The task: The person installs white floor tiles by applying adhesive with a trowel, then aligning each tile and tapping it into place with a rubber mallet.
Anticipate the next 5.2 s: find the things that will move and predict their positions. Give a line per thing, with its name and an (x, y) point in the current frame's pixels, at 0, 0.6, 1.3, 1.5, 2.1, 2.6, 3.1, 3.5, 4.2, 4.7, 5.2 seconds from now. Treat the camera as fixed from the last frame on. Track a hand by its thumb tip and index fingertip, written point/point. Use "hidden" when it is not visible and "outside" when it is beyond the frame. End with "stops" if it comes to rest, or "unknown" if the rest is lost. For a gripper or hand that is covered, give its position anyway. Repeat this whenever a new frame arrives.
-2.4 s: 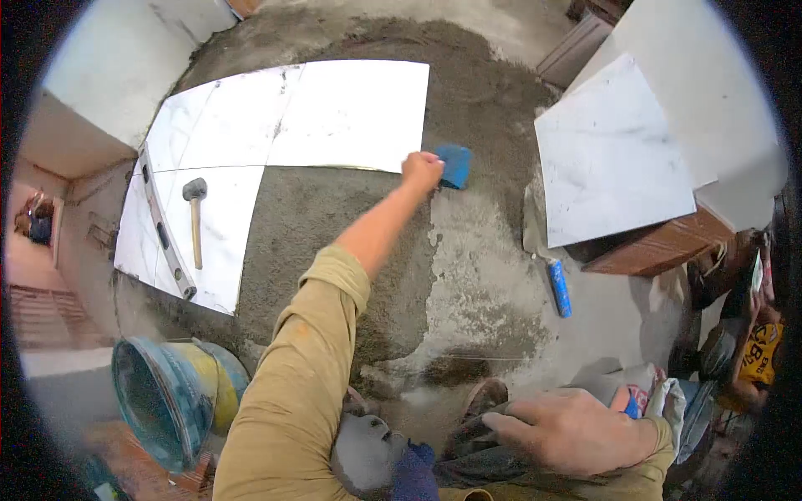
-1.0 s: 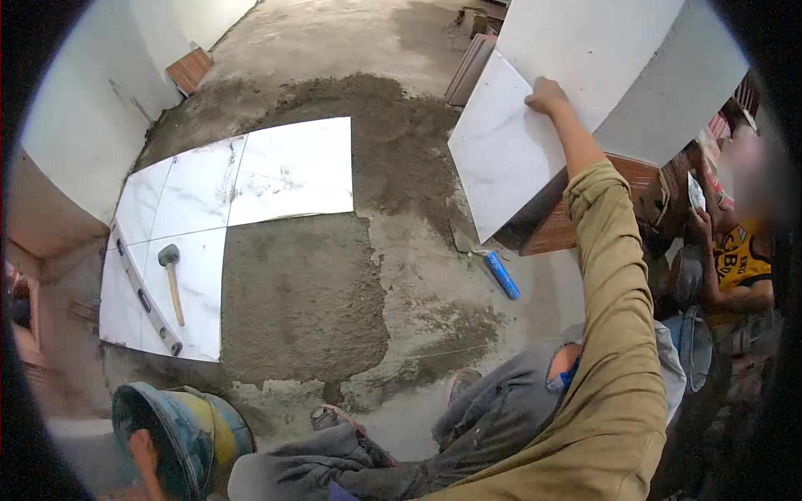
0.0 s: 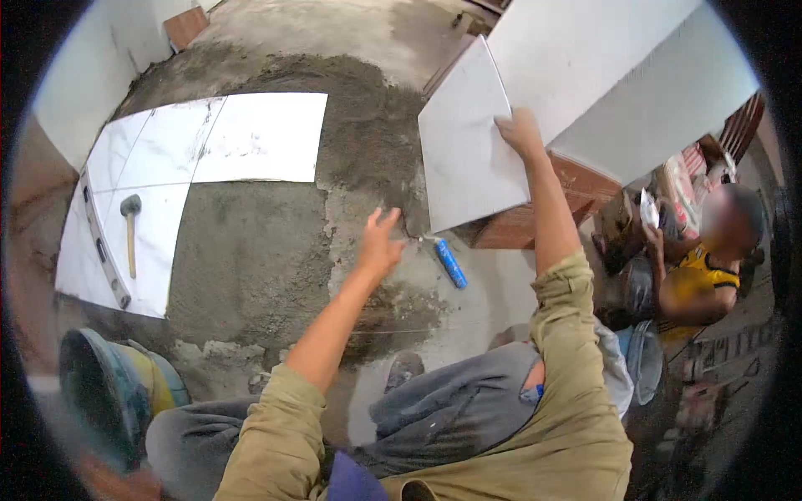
white marble-pattern tile with brown back: (467, 144) (424, 73) (348, 78) (336, 88) (351, 19) (243, 166) (212, 264) stops
left hand: (395, 226)/(395, 209) (366, 185)/(396, 175) (464, 163)/(404, 96) (458, 160)/(411, 100) (373, 131)/(301, 49) (231, 261)/(231, 255) (196, 333)/(192, 327) (190, 330)/(188, 323) (186, 327)/(185, 320) (184, 324)/(185, 317) (187, 320)/(182, 312)
right hand: (494, 117)/(499, 116) (555, 67)/(550, 74) (450, 177)/(434, 171) (446, 180)/(428, 173) (393, 124)/(370, 120) (378, 138)/(370, 147) (299, 242)/(297, 254) (299, 243)/(295, 260) (299, 243)/(298, 262) (291, 246)/(289, 264) (293, 245)/(290, 263)

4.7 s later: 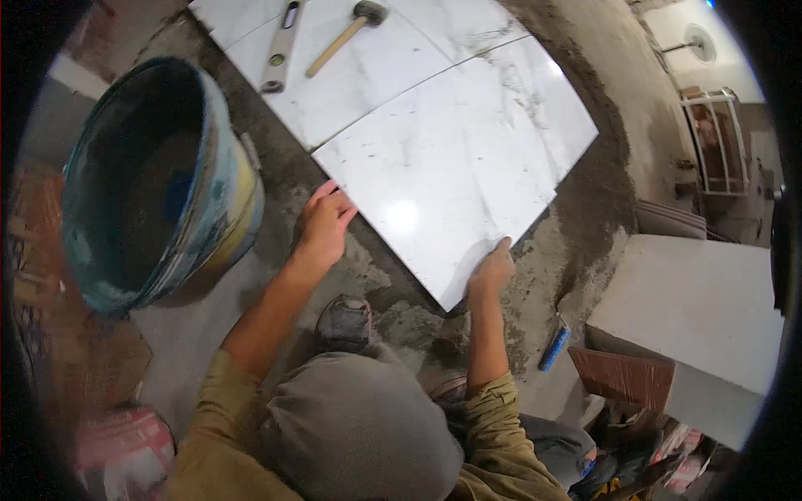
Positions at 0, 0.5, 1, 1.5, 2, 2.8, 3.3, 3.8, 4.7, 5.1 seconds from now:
left hand: (342, 195)/(339, 182) (348, 194)/(342, 175) (352, 129)/(356, 115) (363, 143)/(368, 118) (358, 140)/(367, 115) (364, 148)/(363, 113) (363, 150)/(365, 114) (366, 153)/(367, 117) (370, 131)/(363, 114) (329, 59)/(322, 46)
right hand: (507, 239)/(489, 248) (507, 239)/(488, 246) (510, 242)/(493, 243) (501, 246)/(503, 250) (505, 253)/(507, 257) (482, 245)/(505, 226) (505, 197)/(528, 183) (503, 195)/(530, 174) (499, 195)/(522, 179) (544, 224)/(541, 217)

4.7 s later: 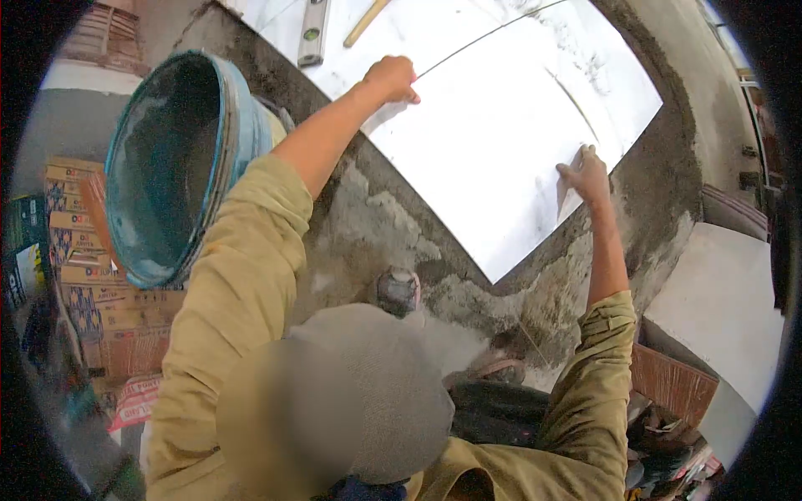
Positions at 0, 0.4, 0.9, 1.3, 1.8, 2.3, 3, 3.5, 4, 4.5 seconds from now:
rubber mallet with wooden handle: (371, 18) (375, 8) (584, 121) (581, 194) (567, 182) (559, 171) (515, 229) (516, 244) (493, 198) (454, 173)
left hand: (418, 98)/(409, 81) (369, 27)/(360, 15) (546, 164)/(550, 169) (503, 140)/(500, 105) (496, 140)/(495, 100) (496, 137)/(488, 93) (434, 151)/(470, 97) (424, 145)/(470, 97) (404, 128)/(462, 98) (400, 121)/(455, 82)
right hand: (560, 167)/(584, 151) (606, 203)/(604, 194) (596, 169)/(577, 165) (578, 209)/(572, 219) (563, 199)/(556, 214) (562, 192)/(552, 206) (527, 245)/(522, 262) (524, 262)/(518, 277) (504, 223)/(498, 244) (458, 204)/(458, 211)

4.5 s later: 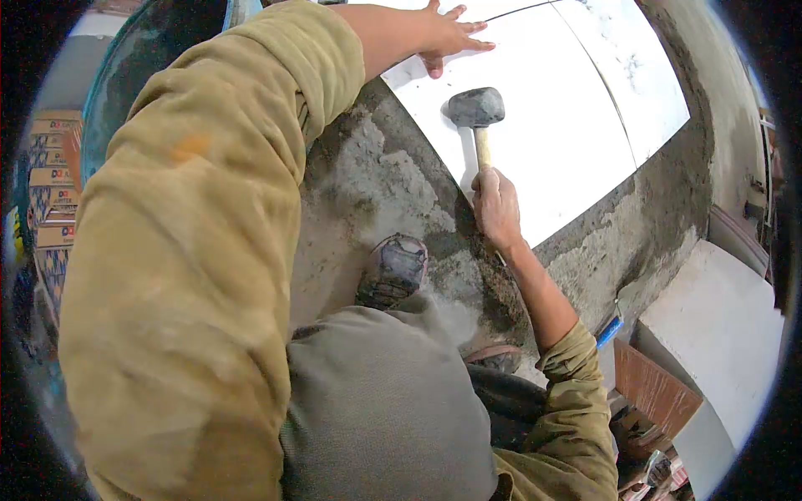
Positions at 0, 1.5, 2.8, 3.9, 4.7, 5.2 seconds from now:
rubber mallet with wooden handle: (481, 142) (563, 129) (585, 121) (590, 133) (543, 215) (541, 221)
left hand: (427, 75)/(495, 44) (490, 113)/(523, 52) unknown
right hand: (482, 177)/(479, 185) (553, 152)/(533, 158) (571, 130)/(554, 129) (575, 153)/(567, 154) (545, 241)/(526, 259) (534, 252)/(530, 252)

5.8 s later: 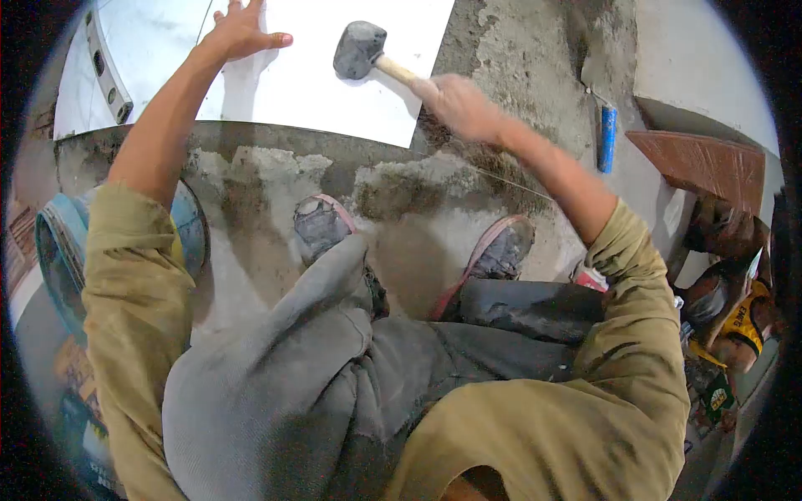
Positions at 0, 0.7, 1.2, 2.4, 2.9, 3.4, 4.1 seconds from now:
rubber mallet with wooden handle: (391, 69) (384, 70) (390, 71) (589, 203) (583, 191) (580, 166) (401, 70)
right hand: (418, 91)/(415, 89) (408, 109)/(408, 107) (407, 94)/(418, 117) (584, 219)/(588, 214) (581, 217)/(584, 217) (574, 190)/(581, 197) (432, 90)/(447, 115)

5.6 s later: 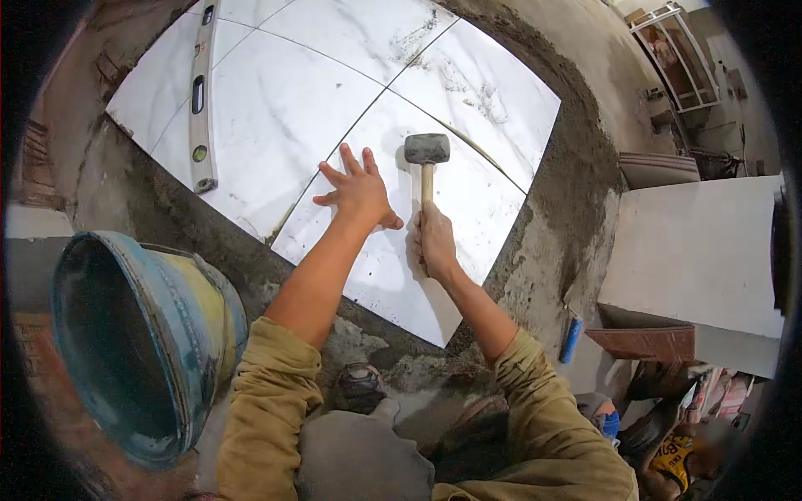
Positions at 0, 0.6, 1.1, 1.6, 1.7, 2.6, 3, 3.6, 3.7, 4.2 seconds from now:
rubber mallet with wooden handle: (427, 183) (435, 206) (436, 207) (439, 201) (443, 203) (431, 207) (423, 210) (434, 206) (434, 205) (444, 216)
left hand: (393, 223)/(362, 152) (389, 145)/(374, 113) (390, 110)/(382, 92) (523, 222)/(525, 192) (526, 223)/(527, 193) (383, 187)/(357, 152) (388, 175)/(368, 143) (391, 171)/(368, 142) (391, 172)/(368, 141) (507, 195)/(509, 172)
right hand: (430, 203)/(419, 227) (439, 227)/(430, 252) (438, 228)/(425, 246) (431, 238)/(422, 244) (433, 238)/(424, 244) (418, 234)/(418, 244) (410, 238)/(412, 251) (421, 238)/(426, 251) (427, 235)/(429, 252) (444, 230)/(434, 252)

